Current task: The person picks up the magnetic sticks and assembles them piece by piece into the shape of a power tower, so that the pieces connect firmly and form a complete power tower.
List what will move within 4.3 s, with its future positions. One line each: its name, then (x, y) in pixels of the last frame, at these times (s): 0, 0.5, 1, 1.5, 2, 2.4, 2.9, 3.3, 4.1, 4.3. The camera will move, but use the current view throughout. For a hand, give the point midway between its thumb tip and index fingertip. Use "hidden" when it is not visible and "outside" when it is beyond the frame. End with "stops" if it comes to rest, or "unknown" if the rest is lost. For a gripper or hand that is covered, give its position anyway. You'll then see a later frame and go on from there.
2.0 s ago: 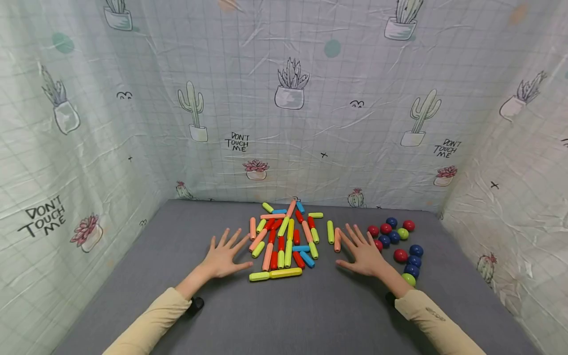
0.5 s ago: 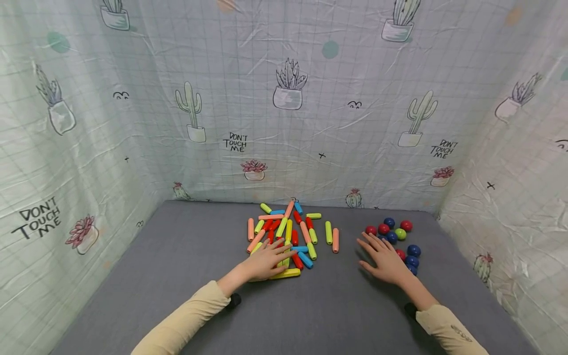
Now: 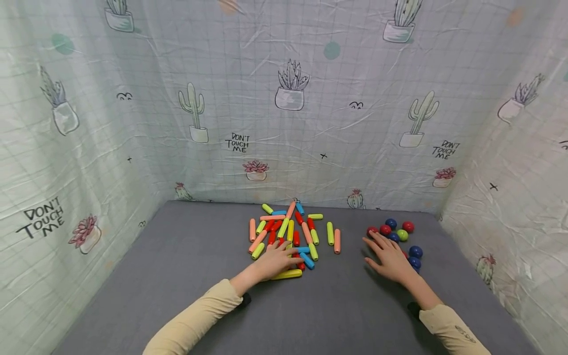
short red magnetic stick: (300, 263) (301, 264) (300, 265) (309, 278) (308, 289) (308, 288) (313, 279) (316, 274) (316, 288) (315, 289)
red magnetic ball: hidden hidden (375, 247) (374, 247) (373, 246) (372, 246) (351, 256) (328, 267) (322, 279) (321, 280)
left hand: (297, 265) (300, 268) (301, 266) (307, 278) (304, 291) (304, 289) (309, 282) (311, 277) (309, 292) (308, 294)
right hand: (363, 250) (365, 248) (369, 249) (370, 248) (371, 249) (370, 248) (345, 258) (322, 270) (318, 283) (318, 283)

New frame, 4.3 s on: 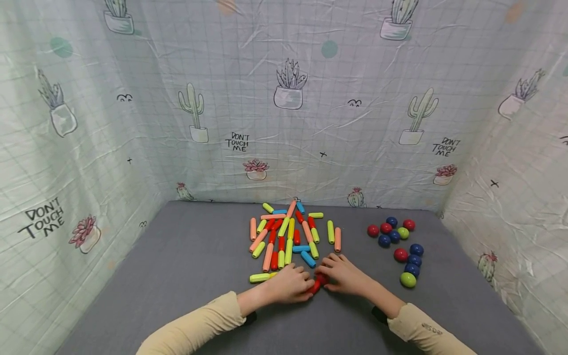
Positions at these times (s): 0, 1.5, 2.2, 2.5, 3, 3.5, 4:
short red magnetic stick: (315, 288) (313, 300) (317, 299) stops
short lime green magnetic stick: (314, 250) (314, 250) (317, 248) (320, 250) (324, 252) (321, 270) (322, 274)
right hand: (318, 282) (315, 253) (317, 247) (319, 246) (325, 253) (321, 272) (321, 277)

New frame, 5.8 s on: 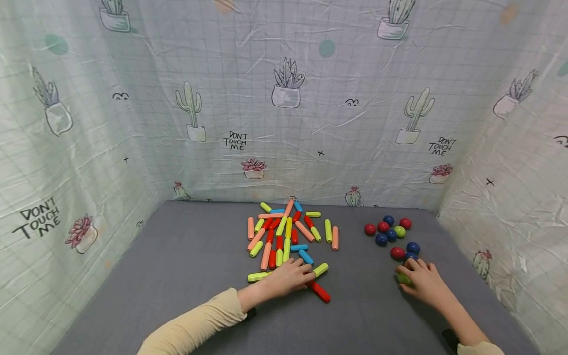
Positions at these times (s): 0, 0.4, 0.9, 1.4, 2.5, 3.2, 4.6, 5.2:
lime green magnetic ball: (404, 278) (399, 275) (368, 268) (336, 264) (330, 267) hidden (317, 260) (317, 259)
short light blue magnetic stick: (306, 257) (306, 257) (306, 257) (306, 257) (306, 257) (304, 257) (331, 267) (330, 270)
left hand: (309, 285) (310, 285) (309, 285) (309, 285) (308, 292) (308, 294) (314, 297) (315, 298)
right hand: (397, 281) (395, 279) (364, 271) (331, 269) (317, 256) (302, 257) (326, 269) (328, 269)

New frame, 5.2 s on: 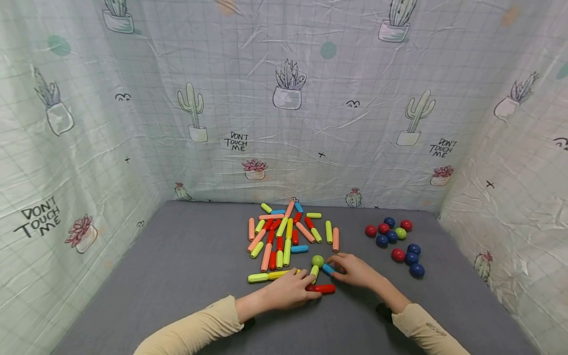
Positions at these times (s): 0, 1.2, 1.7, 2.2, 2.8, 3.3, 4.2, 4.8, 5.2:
dark blue magnetic ball: (382, 241) (381, 242) (357, 269) (348, 277) (345, 276) (344, 281) (341, 286) (341, 284) (338, 292)
left hand: (315, 300) (314, 300) (315, 300) (326, 275) (330, 270) (321, 294) (321, 292) (310, 298) (307, 304)
right hand: (328, 271) (378, 242) (354, 272) (343, 281) (340, 280) (339, 285) (335, 290) (336, 282) (332, 245)

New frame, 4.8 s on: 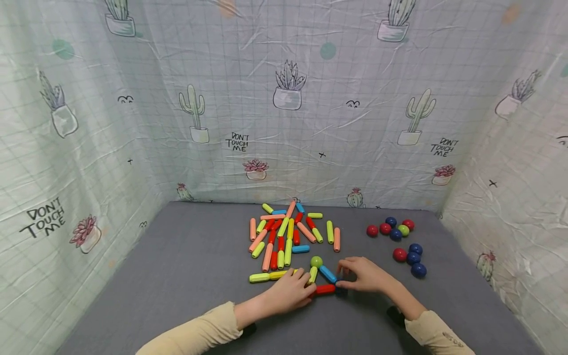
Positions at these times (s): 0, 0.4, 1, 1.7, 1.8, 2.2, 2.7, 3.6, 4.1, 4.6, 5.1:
short lime green magnetic stick: (317, 235) (317, 235) (316, 233) (318, 232) (318, 232) (322, 230) (322, 238) (316, 249) stops
short lime green magnetic stick: (259, 278) (259, 278) (259, 278) (259, 278) (259, 278) (259, 278) (259, 278) (259, 278) (264, 277) (263, 271) (262, 265)
left hand: (311, 297) (308, 304) (309, 304) (309, 307) (309, 307) (309, 306) (308, 300) (305, 295) (267, 277) (266, 278) (264, 270)
right hand: (337, 281) (333, 245) (315, 233) (317, 234) (317, 233) (321, 232) (317, 241) (312, 251) stops

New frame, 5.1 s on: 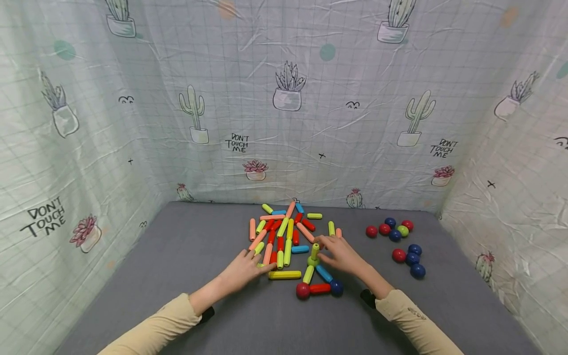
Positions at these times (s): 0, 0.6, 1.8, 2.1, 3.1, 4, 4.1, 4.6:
short red magnetic stick: (320, 289) (320, 289) (306, 292) stops
red magnetic ball: (303, 291) (303, 291) (290, 287) stops
short light blue magnetic stick: (324, 273) (324, 273) (318, 280) stops
dark blue magnetic ball: (337, 288) (337, 288) (323, 298) (319, 300) stops
short lime green magnetic stick: (262, 265) hidden (289, 276) stops
short light blue magnetic stick: (301, 248) (301, 248) (301, 248) (301, 248) (300, 245) (311, 243) (312, 254) (318, 283)
left hand: (264, 270) (293, 280) (290, 280) (286, 278) stops
right hand: (314, 252) (313, 251) (314, 257) (313, 252) (298, 246) (305, 246) (306, 258) (312, 286)

